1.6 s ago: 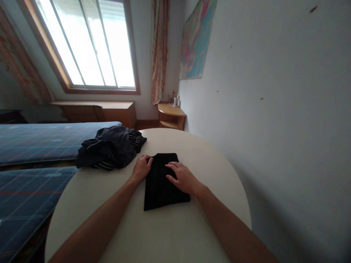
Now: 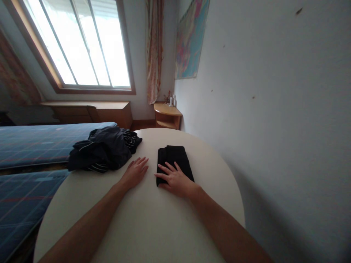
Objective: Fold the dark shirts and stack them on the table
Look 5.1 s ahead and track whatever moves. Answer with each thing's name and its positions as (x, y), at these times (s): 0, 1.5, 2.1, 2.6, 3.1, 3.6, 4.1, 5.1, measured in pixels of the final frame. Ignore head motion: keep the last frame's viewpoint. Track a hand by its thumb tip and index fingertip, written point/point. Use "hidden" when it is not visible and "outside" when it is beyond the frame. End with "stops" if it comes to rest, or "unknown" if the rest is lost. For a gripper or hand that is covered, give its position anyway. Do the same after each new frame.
folded black shirt: (174, 162) (203, 145) stops
navy polo shirt with white trim: (103, 149) (103, 149) (103, 149) (103, 147) (122, 153) (150, 165) (161, 176) (153, 168)
left hand: (147, 167)/(148, 159) (151, 171)/(153, 163) (131, 156)/(127, 145) (117, 154)/(106, 146) (157, 171)/(162, 157) (157, 170)/(154, 152) (158, 163)/(160, 167) (137, 154)/(138, 149)
right hand: (158, 187)/(154, 174) (195, 157)/(196, 148) (195, 156)/(196, 149) (187, 159)/(188, 149) (165, 176)/(166, 153) (176, 160)/(174, 154) (187, 149)/(187, 142) (189, 151)/(193, 141)

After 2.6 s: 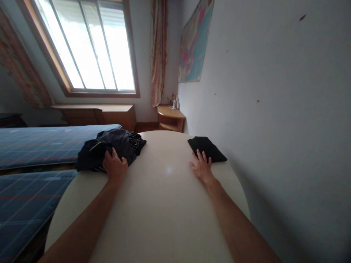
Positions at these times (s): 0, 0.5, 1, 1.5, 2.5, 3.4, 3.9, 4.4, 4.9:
navy polo shirt with white trim: (111, 148) (130, 155) (156, 168) (166, 179) (159, 170) (159, 170) (159, 173) (161, 176) (160, 172)
left hand: (124, 156)/(114, 148) (162, 173)/(167, 160) (162, 172)/(160, 154) (164, 165)/(165, 169) (142, 156)/(144, 151) (140, 155)/(141, 152) (141, 162)/(145, 161) (148, 168)/(150, 165) (143, 160)/(143, 153)
right hand: (191, 162)/(192, 152) (170, 178)/(170, 155) (181, 163)/(179, 157) (192, 153)/(192, 145) (193, 154)/(197, 144) (194, 154)/(200, 145) (191, 166)/(187, 154) (191, 169)/(190, 161) (191, 158)/(192, 148)

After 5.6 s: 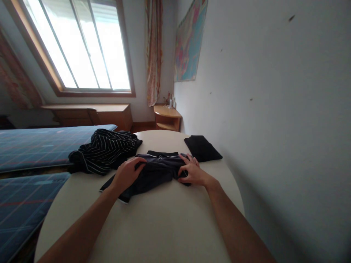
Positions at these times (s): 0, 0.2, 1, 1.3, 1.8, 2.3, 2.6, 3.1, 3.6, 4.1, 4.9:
navy polo shirt with white trim: (155, 172) (153, 171) (155, 171) (156, 170) (157, 170) (159, 169) (159, 169) (157, 163) stops
left hand: (144, 164)/(146, 162) (137, 159)/(138, 158) (133, 158)/(134, 158) (132, 159)/(131, 158) (135, 164)/(136, 164) (145, 167)/(146, 167) (149, 185)/(151, 179) (144, 180)/(150, 177) (141, 167)/(144, 166) (138, 163)/(141, 162) (143, 170)/(146, 162)
right hand: (180, 181)/(180, 177) (183, 168)/(184, 170) (195, 155)/(195, 154) (197, 155)/(195, 151) (182, 162)/(180, 162) (188, 159)/(183, 157) (180, 170)/(175, 166) (203, 149)/(200, 147) (184, 163)/(175, 160) (175, 163)/(171, 163) (190, 153)/(187, 152)

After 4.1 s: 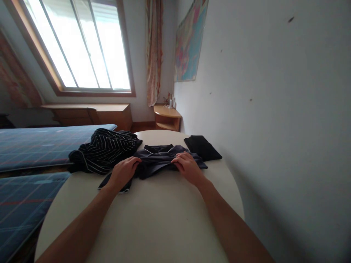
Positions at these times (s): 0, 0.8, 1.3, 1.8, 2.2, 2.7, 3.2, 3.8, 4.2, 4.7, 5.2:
navy polo shirt with white trim: (156, 162) (158, 163) (157, 162) (159, 180) (160, 180) (157, 174) (162, 178) (164, 195) (163, 194) stops
left hand: (138, 162)/(141, 162) (144, 169)/(147, 162) (129, 153)/(130, 150) (145, 172)/(145, 180) (154, 194)/(156, 187) (136, 182)/(141, 183) (162, 199)/(164, 195) (167, 192)/(173, 183) (158, 179)/(161, 163) (159, 184)/(162, 177) (160, 184)/(164, 173)
right hand: (175, 163)/(171, 163) (190, 153)/(187, 152) (185, 156)/(183, 154) (192, 152)/(185, 158) (184, 168)/(185, 167) (192, 154)/(188, 153) (190, 155)/(189, 156) (189, 163)/(188, 163) (180, 167)/(179, 169) (184, 164)/(190, 163) (191, 152)/(190, 149)

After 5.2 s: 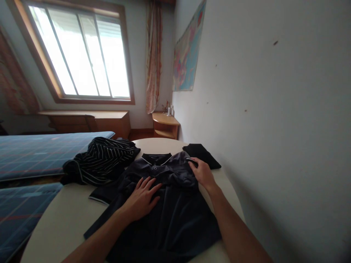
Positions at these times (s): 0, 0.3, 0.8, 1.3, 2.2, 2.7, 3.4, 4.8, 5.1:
navy polo shirt with white trim: (162, 207) (164, 207) (163, 206) (162, 200) (164, 170) (165, 182) (162, 203) stops
left hand: (158, 197)/(163, 185) (159, 197)/(164, 183) (160, 192)/(164, 184) (134, 169)/(134, 166) (134, 124)/(131, 122) (156, 158)/(157, 154) (152, 180)/(152, 172) (150, 192)/(148, 177) (151, 185)/(147, 178)
right hand: (189, 162)/(188, 159) (204, 147)/(202, 144) (202, 156)/(201, 153) (195, 153)/(195, 150) (194, 129)/(194, 127) (175, 152)/(177, 149) (174, 170)/(174, 165) (172, 179)/(174, 168) (171, 182)/(174, 170)

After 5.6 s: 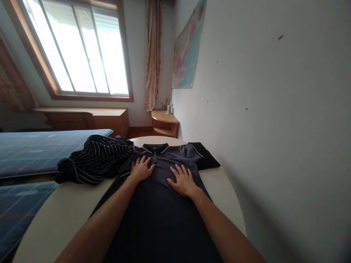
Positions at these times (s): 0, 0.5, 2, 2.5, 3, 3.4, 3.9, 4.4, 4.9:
navy polo shirt with white trim: (158, 202) (159, 194) (164, 181) (163, 184) (161, 183) (159, 188) (160, 191) (160, 196) (160, 196)
left hand: (155, 165)/(151, 158) (152, 165)/(152, 157) (166, 148)/(162, 142) (177, 163)/(177, 154) (169, 155)/(170, 149) (170, 162)/(168, 154) (170, 164)/(169, 156) (159, 166)/(156, 158) (152, 165)/(151, 155)
right hand: (167, 179)/(171, 167) (190, 148)/(193, 144) (198, 149)/(198, 145) (197, 149)/(198, 143) (181, 145)/(176, 135) (186, 160)/(178, 155) (191, 161)/(187, 161) (178, 175)/(175, 166) (174, 184)/(173, 168)

